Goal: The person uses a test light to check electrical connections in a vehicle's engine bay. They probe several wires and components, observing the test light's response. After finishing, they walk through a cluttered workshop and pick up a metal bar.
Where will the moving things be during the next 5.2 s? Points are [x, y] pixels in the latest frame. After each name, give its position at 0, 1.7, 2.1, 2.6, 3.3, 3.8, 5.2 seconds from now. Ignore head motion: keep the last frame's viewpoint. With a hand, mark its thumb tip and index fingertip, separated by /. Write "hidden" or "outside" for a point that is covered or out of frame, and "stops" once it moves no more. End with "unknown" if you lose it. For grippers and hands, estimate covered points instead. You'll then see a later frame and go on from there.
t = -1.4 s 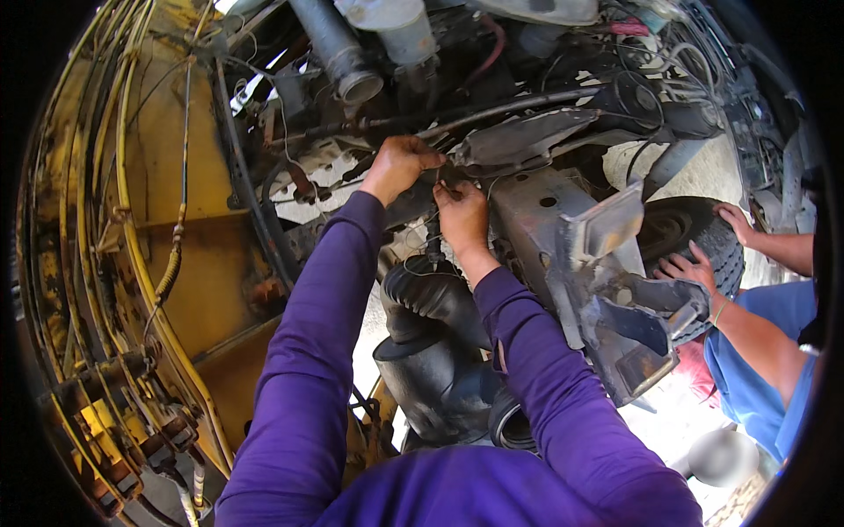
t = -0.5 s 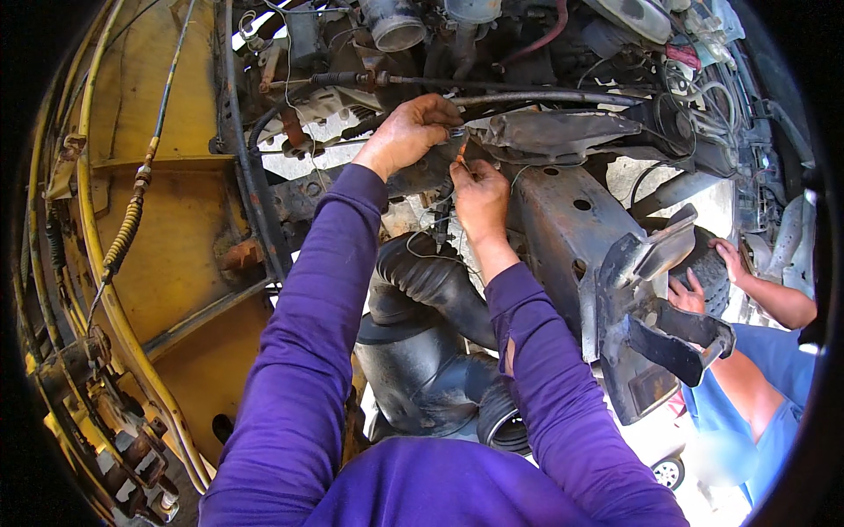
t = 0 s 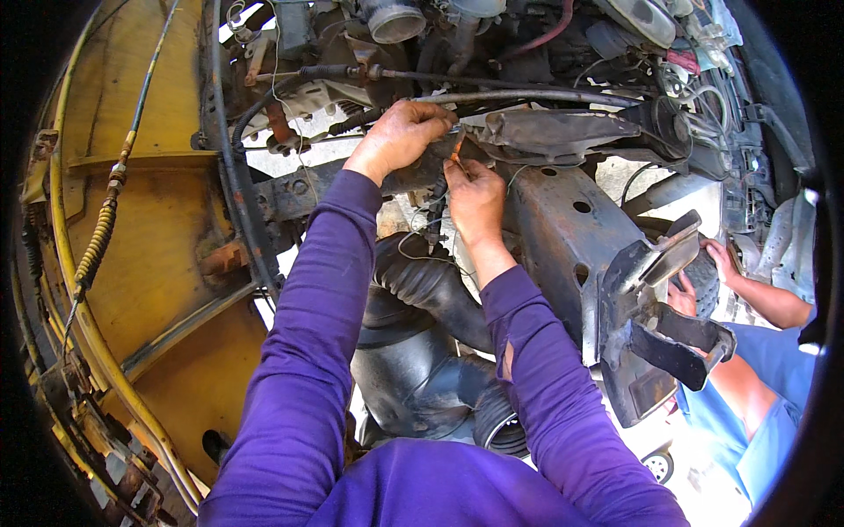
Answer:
black test light with orange probe and green wire: [446, 192] [460, 211] [460, 208] [463, 207] stops
left hand: [444, 129]/[447, 122] [452, 139]/[441, 106] [444, 133]/[432, 99] [449, 130]/[448, 118] [437, 140]/[434, 105] [449, 110]/[446, 106] [449, 135]/[443, 109]

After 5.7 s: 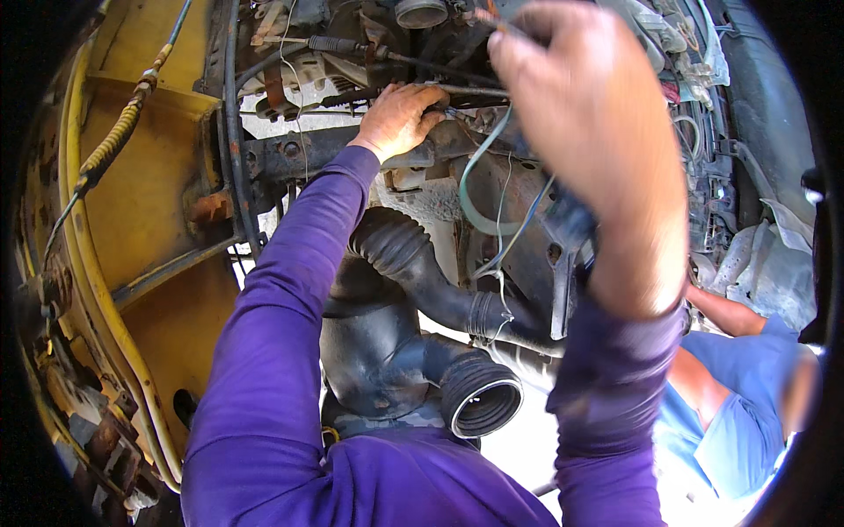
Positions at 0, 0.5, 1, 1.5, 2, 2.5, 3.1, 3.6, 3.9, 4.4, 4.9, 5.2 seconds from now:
black test light with orange probe and green wire: [564, 204] [534, 132] [532, 129] [540, 123] [559, 135] [559, 136] [542, 131] [474, 171] [409, 174] [387, 193] [371, 207] [376, 197]
left hand: [438, 116]/[440, 97] [438, 120]/[432, 83] [440, 121]/[432, 89] [440, 121]/[434, 91] [441, 121]/[436, 91] [452, 113]/[453, 114] [452, 108]/[452, 108] [442, 110]/[441, 96] [446, 111]/[452, 109] stops
right hand: [500, 42]/[516, 45] [493, 110]/[494, 103] [493, 115]/[491, 112] [497, 116]/[494, 114] [494, 136]/[495, 127] [491, 137]/[492, 127] [475, 85]/[488, 90] [419, 115]/[426, 125] [388, 117]/[401, 129] [399, 140]/[387, 141] [378, 173]/[371, 184] [391, 187]/[378, 167]

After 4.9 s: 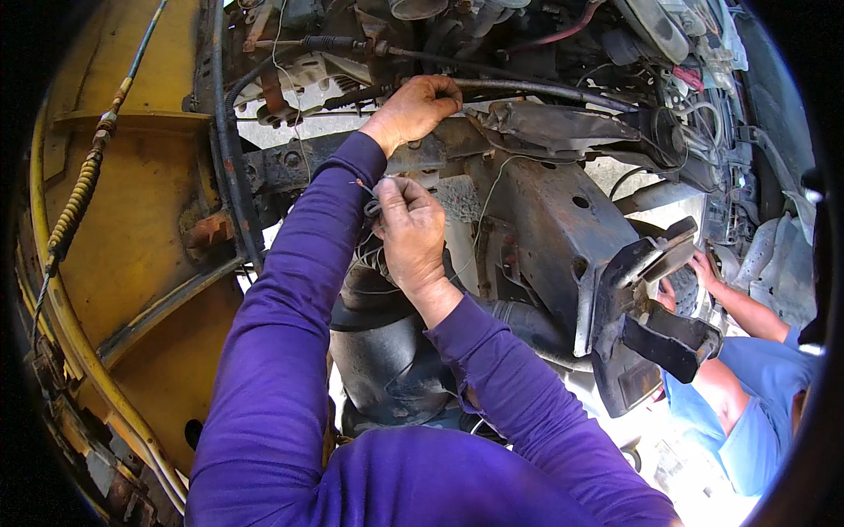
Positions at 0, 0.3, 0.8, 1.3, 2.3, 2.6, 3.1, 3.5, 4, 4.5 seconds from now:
black test light with orange probe and green wire: [377, 217] [382, 207] [385, 193] [432, 181] [411, 164] [414, 166] [444, 173] [484, 169] [480, 178] [469, 182]
left hand: [457, 107]/[458, 104] [458, 105]/[457, 101] [462, 104]/[460, 101] [455, 106]/[456, 101] [438, 83]/[457, 85] [442, 85]/[458, 83] [445, 80]/[458, 82] [451, 102]/[458, 102] [453, 108]/[459, 102] [453, 109]/[457, 103]
right hand: [382, 181]/[375, 192] [396, 195]/[381, 174] [363, 196]/[361, 179] [439, 138]/[437, 127] [491, 134]/[469, 133] [478, 140]/[478, 147] [446, 130]/[445, 134] [490, 137]/[477, 143] [480, 140]/[469, 149] [479, 144]/[466, 153]

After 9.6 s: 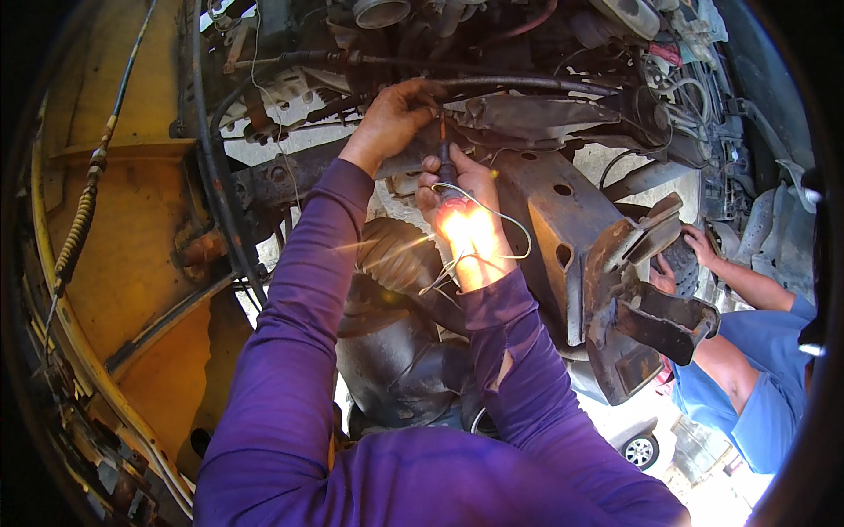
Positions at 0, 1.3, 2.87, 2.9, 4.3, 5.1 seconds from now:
right hand: [456, 142]/[437, 160] [448, 142]/[440, 152] [466, 143]/[463, 146] [464, 142]/[461, 146] [468, 124]/[470, 127] [467, 126]/[470, 132]

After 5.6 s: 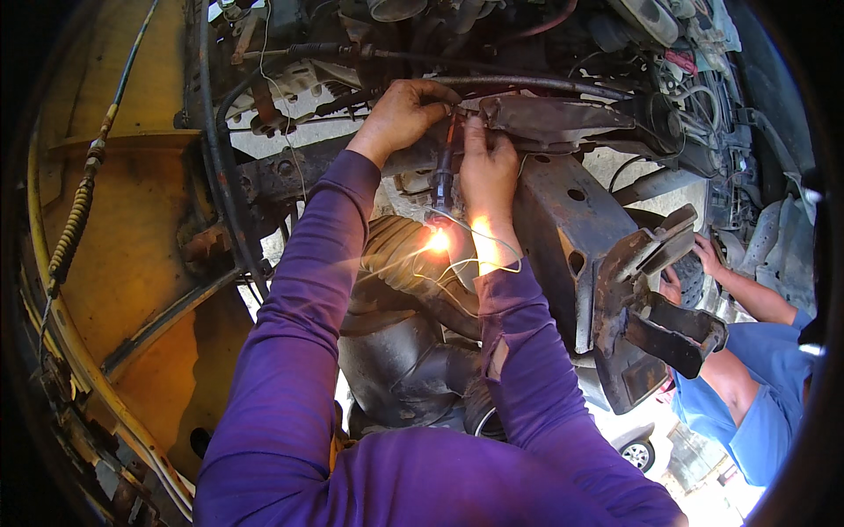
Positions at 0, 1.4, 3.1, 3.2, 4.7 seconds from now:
black test light with orange probe and green wire: [444, 180] [465, 193] [469, 199] [469, 199] [458, 191]
left hand: [445, 110]/[451, 100] [434, 117]/[431, 86] [434, 118]/[430, 98] stops
right hand: [469, 123]/[470, 132] [462, 146]/[457, 153] [464, 153]/[444, 162] [465, 154]/[444, 161] [453, 138]/[446, 158]

